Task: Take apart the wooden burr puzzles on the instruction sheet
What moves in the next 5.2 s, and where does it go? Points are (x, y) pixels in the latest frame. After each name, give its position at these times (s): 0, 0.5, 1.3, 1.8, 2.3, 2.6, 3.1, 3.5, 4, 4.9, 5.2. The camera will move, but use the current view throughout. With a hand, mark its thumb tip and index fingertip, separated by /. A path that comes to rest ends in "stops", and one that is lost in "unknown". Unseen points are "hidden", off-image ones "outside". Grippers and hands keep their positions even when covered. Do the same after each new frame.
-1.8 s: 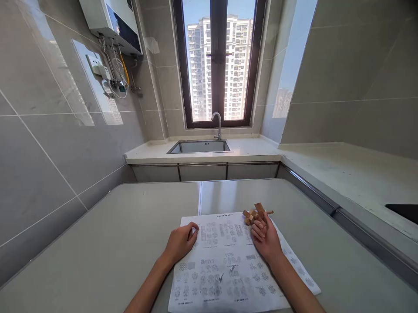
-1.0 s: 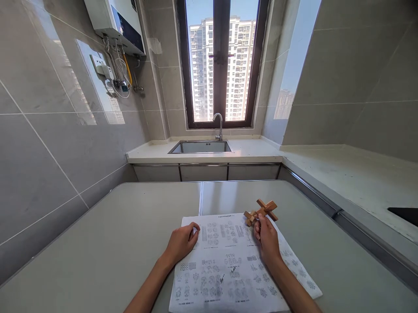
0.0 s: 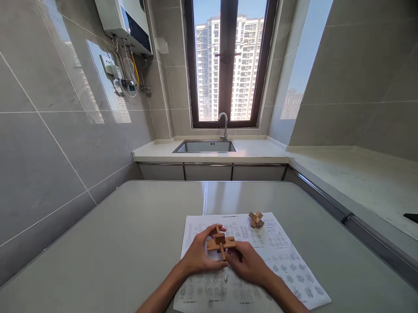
wooden cross puzzle (flat notched main piece): (221, 243) (221, 243) (221, 242) (222, 239) (226, 233) (229, 230) (233, 223) (233, 223) (229, 229) (225, 237) (224, 240)
flat wooden piece with side notch: (219, 238) (223, 240) (224, 240) (221, 236) (219, 234) (219, 238) (206, 228) (203, 223) (198, 224) (192, 229) (192, 229)
flat wooden piece with center slot: (221, 245) (222, 245) (223, 246) (221, 243) (222, 230) (224, 227) (229, 222) (228, 223) (224, 229) (221, 238) (220, 242)
left hand: (226, 266)/(224, 228) (224, 266)/(223, 225) (226, 266)/(224, 228) (223, 262)/(221, 225) (223, 249)/(226, 237) (222, 245)/(225, 241) (208, 223)/(210, 219) (203, 223)/(204, 220) (199, 222)/(199, 222) (224, 261)/(217, 220) (226, 266)/(219, 223)
right hand: (225, 253)/(225, 259) (231, 241)/(233, 251) (232, 240)/(234, 249) (233, 236)/(236, 246) (235, 233)/(238, 242) (235, 231)/(238, 240) (241, 226)/(243, 233) (240, 226)/(243, 234) (237, 230)/(241, 240) (234, 236)/(238, 245) (233, 238)/(238, 248)

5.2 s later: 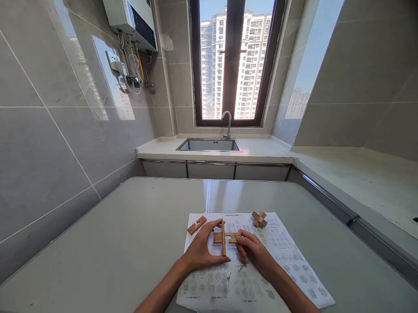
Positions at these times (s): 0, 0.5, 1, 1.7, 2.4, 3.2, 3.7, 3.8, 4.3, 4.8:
wooden cross puzzle (flat notched main piece): (227, 237) (231, 235) (231, 235) (231, 235) (232, 234) (232, 234) (232, 233) (232, 233) (232, 232) (242, 225)
flat wooden piece with center slot: (223, 239) (221, 237) (221, 238) (221, 238) (221, 238) (219, 236) (220, 236) (219, 236) (219, 236) (211, 226)
left hand: (228, 264)/(222, 221) (225, 257)/(221, 222) (225, 259)/(221, 224) (227, 259)/(219, 224) (227, 258)/(218, 223) (225, 257)/(217, 223) (227, 257)/(217, 222) (225, 255)/(217, 221) (223, 254)/(217, 221) (218, 243)/(211, 214)
right hand: (236, 236)/(241, 246) (239, 232)/(244, 243) (239, 232)/(245, 242) (240, 230)/(245, 242) (240, 229)/(246, 240) (240, 229)/(247, 240) (241, 228)/(247, 240) (240, 229)/(246, 240) (241, 228)/(247, 241) (251, 223)/(255, 236)

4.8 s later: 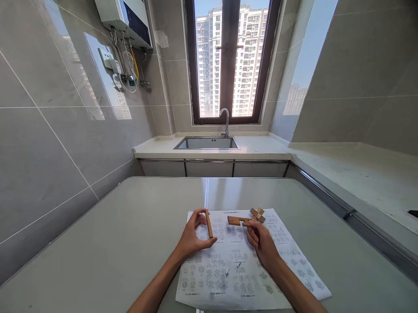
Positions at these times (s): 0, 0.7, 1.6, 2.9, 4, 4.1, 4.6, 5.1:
wooden cross puzzle (flat notched main piece): (240, 222) (230, 233) (219, 243) (207, 222) stops
flat wooden piece with center slot: (209, 224) (214, 236) (211, 238) (200, 218) stops
left hand: (216, 240)/(208, 212) (217, 253)/(221, 226) (218, 252)/(224, 229) (206, 234)/(206, 240) (206, 241)/(205, 245) stops
right hand: (248, 220)/(252, 232) (238, 225)/(243, 240) (230, 236)/(226, 236) (232, 238)/(229, 241) (244, 223)/(251, 215) (245, 223)/(253, 215) (247, 221)/(257, 214) (249, 219)/(252, 212)

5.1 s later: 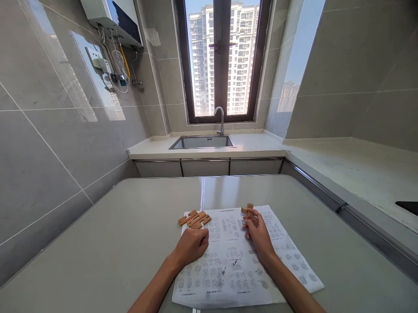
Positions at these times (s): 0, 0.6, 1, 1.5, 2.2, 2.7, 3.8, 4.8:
small chunky wooden burr puzzle: (249, 212) (221, 228) (216, 232) (220, 239) (220, 239) (223, 236) (222, 234) (217, 230)
left hand: (202, 242)/(201, 245) (218, 241)/(213, 225) (222, 247)/(219, 225) (226, 258)/(223, 235) (230, 254)/(219, 238) (227, 246)/(225, 230) (225, 242)/(226, 234) (223, 236)/(224, 229)
right hand: (244, 218)/(248, 211) (230, 233)/(227, 233) (227, 238)/(224, 236) (221, 248)/(222, 256) (224, 245)/(224, 245) (226, 242)/(231, 240) (227, 240)/(233, 244) (226, 242)/(223, 231)

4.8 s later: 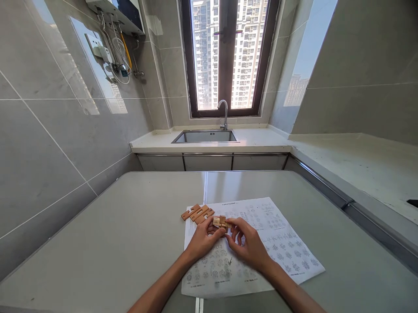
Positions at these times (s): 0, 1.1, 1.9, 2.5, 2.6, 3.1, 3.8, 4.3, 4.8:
small chunky wooden burr puzzle: (220, 223) (227, 228) (224, 225) (224, 222) (223, 223) (224, 222) (224, 224) (221, 226) (232, 225)
left hand: (226, 229)/(226, 223) (224, 226)/(225, 228) (216, 217)/(215, 222) (218, 220)/(216, 228) (217, 219)/(219, 230) (220, 224)/(218, 231) (217, 221)/(217, 235) (214, 222)/(203, 237) (213, 217)/(208, 237)
right hand: (228, 235)/(226, 224) (221, 240)/(223, 224) (224, 241)/(224, 218) (226, 233)/(222, 229) (228, 231)/(225, 228) (227, 233)/(225, 232) (227, 232)/(225, 231) (227, 234)/(223, 232) (235, 224)/(237, 227)

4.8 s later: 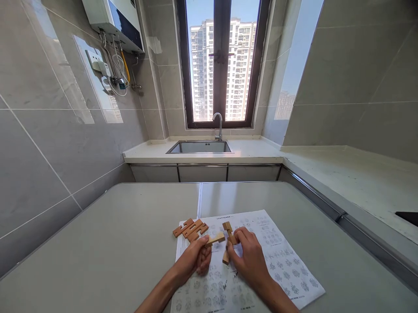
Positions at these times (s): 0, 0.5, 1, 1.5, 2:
small chunky wooden burr puzzle: (229, 243) (231, 249) (221, 254) (216, 250) (213, 244)
chunky notched wooden bar: (215, 240) (213, 247) (213, 252) (208, 253) (204, 250)
left hand: (208, 235)/(203, 258) (215, 255)/(203, 265) (221, 279)/(217, 245) (219, 267)/(220, 239) (215, 260)/(213, 234)
right hand: (232, 242)/(234, 245) (238, 247)/(241, 252) (227, 258)/(227, 254) (226, 260)/(221, 251) (226, 257)/(219, 247)

